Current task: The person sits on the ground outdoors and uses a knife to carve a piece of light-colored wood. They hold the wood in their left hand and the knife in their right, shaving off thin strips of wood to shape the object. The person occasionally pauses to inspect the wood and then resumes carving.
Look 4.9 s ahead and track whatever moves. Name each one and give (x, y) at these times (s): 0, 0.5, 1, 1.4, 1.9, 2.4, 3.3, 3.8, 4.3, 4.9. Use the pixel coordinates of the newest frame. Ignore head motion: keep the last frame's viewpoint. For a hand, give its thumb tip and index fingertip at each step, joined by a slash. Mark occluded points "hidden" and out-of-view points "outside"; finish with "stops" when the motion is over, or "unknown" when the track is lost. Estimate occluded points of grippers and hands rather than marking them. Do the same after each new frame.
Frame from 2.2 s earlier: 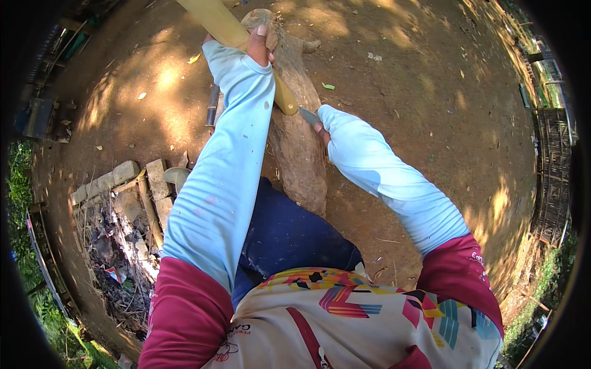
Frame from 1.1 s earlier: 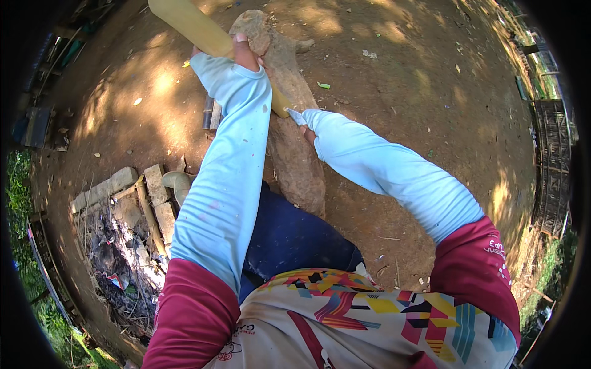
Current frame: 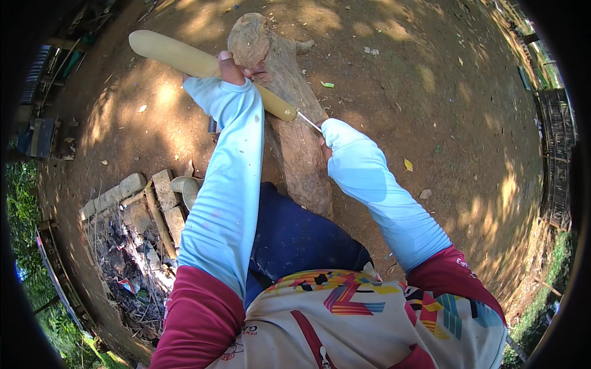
light-colored bamboo strip: (220, 72) (210, 109) (216, 134) (262, 133) (270, 168) (270, 169) (271, 173) (271, 173) (306, 188) (307, 159)
knife with black handle: (318, 128) (314, 108) (308, 96) (307, 93) (314, 122) (307, 122) (310, 133) (311, 135) (324, 147) (323, 145)
left hand: (226, 54)/(192, 61) (209, 90)/(196, 100) (177, 122)/(133, 138) (274, 133)/(265, 135) (282, 145)/(278, 153) (281, 145)/(276, 153) (285, 146)/(273, 153) (282, 141)/(277, 147) (301, 138)/(308, 148) (289, 144)/(293, 134)
right hand: (326, 146)/(327, 146) (293, 126)/(304, 108) (295, 119)/(297, 102) (298, 114)/(296, 98) (323, 125)/(330, 126) (323, 129)/(323, 126) (297, 125)/(308, 146) (305, 129)/(307, 139) (317, 136)/(316, 143) (316, 176)/(329, 150)

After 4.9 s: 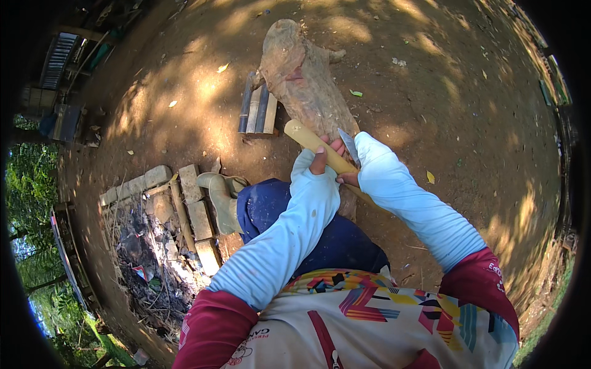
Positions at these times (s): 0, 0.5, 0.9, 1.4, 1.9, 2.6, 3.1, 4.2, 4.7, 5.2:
light-colored bamboo strip: (336, 162) (342, 165) (355, 166) (353, 158) (353, 153) (353, 152) (359, 150) (361, 146) stops
knife with black handle: (352, 150) (359, 156) (365, 157) (366, 148) (364, 139) (365, 146) (365, 131) (390, 146) (394, 149) (395, 148)
left hand: (321, 148)/(324, 139) (335, 160)/(315, 155) (350, 154)/(299, 128) (348, 149)/(293, 126) (349, 143)/(311, 119) (349, 144)/(305, 127) (367, 182)/(369, 161) (360, 177)/(365, 141) (367, 167)/(360, 154) (370, 168)/(360, 151)
right hand: (343, 179)/(357, 156) (347, 185)/(362, 163) (358, 181)/(368, 163) (353, 161)/(359, 150) (354, 158)/(362, 144) (360, 164)/(370, 149) (357, 151)/(361, 137) (377, 161)/(387, 149) (382, 165)/(394, 155) (384, 164)/(396, 153)

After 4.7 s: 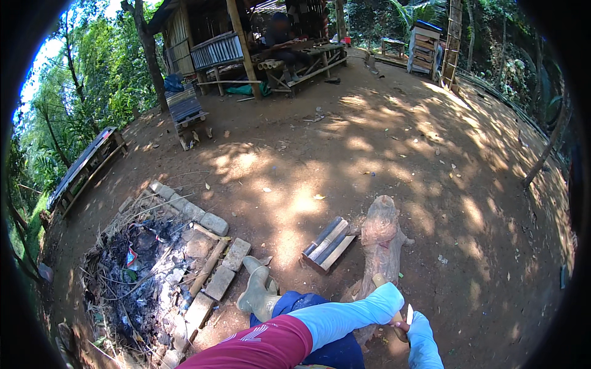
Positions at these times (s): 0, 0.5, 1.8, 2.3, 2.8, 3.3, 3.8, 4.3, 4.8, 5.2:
knife with black handle: (409, 317) (410, 318) (409, 309) (426, 317) (421, 319) (424, 318) (431, 315) (423, 307) (410, 309) (405, 310)
left hand: (389, 319)/(389, 309) (391, 320)/(390, 308) (396, 311)/(398, 306) (392, 321)/(392, 309) (393, 320)/(394, 306) (393, 321)/(396, 309) (396, 319)/(398, 308) (395, 316)/(394, 308) (398, 308)/(398, 300) (402, 304)/(401, 298)
right hand: (396, 325)/(407, 322) (397, 325)/(409, 322) (406, 316)/(411, 301) (414, 319)/(420, 321) (409, 324)/(418, 326) (413, 324)/(423, 324) (421, 321)/(431, 316) (420, 318)/(428, 299) (411, 319)/(416, 300) (408, 321)/(411, 302)

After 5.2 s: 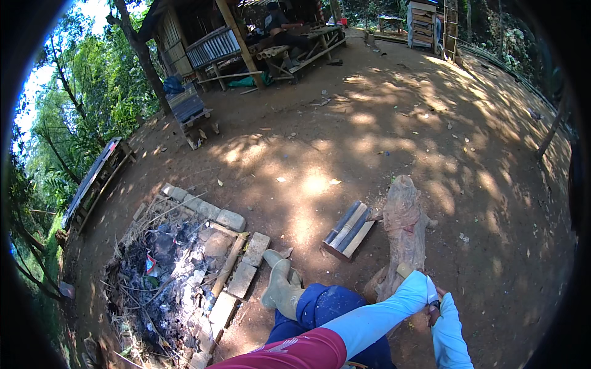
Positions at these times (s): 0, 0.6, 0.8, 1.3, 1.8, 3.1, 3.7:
knife with black handle: (432, 297) (430, 300) (428, 297) (420, 282) stops
right hand: (435, 308)/(438, 288) (435, 309)/(431, 293) (429, 302)/(423, 287) (423, 272)/(422, 279) (424, 277)/(423, 282) (427, 282)/(422, 281) (428, 283)/(423, 277)

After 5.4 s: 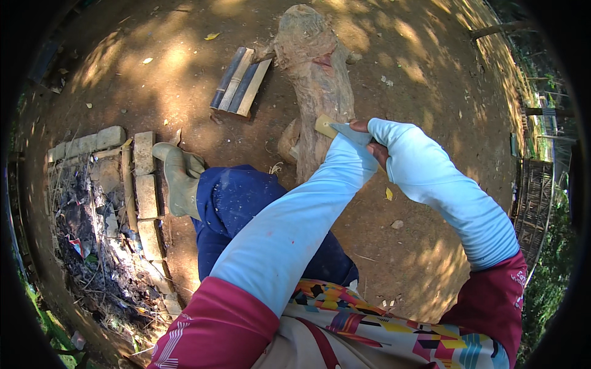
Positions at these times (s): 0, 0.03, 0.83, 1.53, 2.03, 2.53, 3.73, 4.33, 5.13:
light-colored bamboo strip: (349, 140) (350, 140) (349, 139) (357, 142) (350, 138) (352, 164) outside (181, 355) outside
knife with black handle: (361, 137) (362, 138) (356, 144) (343, 154) (367, 157) (375, 122) hidden (344, 216) (343, 280)
left hand: (353, 126)/(368, 123) (354, 126)/(368, 123) (345, 125)/(357, 120) (330, 128)/(341, 119) (351, 119)/(368, 131) (369, 180)/(362, 155) outside outside/(109, 251) outside/(145, 294)
right hand: (383, 154)/(359, 135) (382, 154)/(359, 136) (366, 156)/(350, 134) (347, 161)/(347, 140) (371, 165)/(367, 145) (357, 138)/(364, 128) unknown

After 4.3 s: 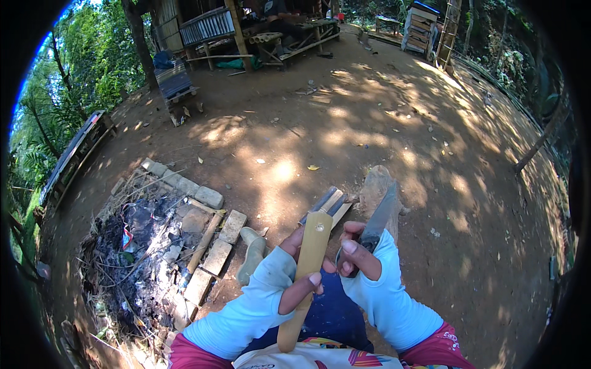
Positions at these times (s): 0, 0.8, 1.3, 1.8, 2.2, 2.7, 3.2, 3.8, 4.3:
light-colored bamboo strip: (307, 272) (302, 298) (305, 304) (301, 293) (298, 286) (297, 277) (299, 268) (301, 261) (234, 273)
knife with black handle: (375, 229) (371, 278) (365, 285) (359, 283) (354, 285) (351, 283) (357, 275) (360, 265) (349, 277)
left hand: (325, 277)/(318, 226) (305, 280)/(312, 246) (314, 290)/(316, 252) (315, 290)/(321, 255) (317, 283)/(319, 259) (315, 274)/(320, 260) (319, 264)/(314, 263) (327, 266)/(303, 265) (327, 288)/(323, 274)
right hand: (344, 248)/(343, 230) (372, 292)/(366, 264) (376, 301)/(366, 277) (374, 300)/(360, 279) (373, 300)/(357, 282) (371, 303)/(353, 281) (363, 297)/(377, 281) (371, 289)/(366, 259) (392, 300)/(399, 293)

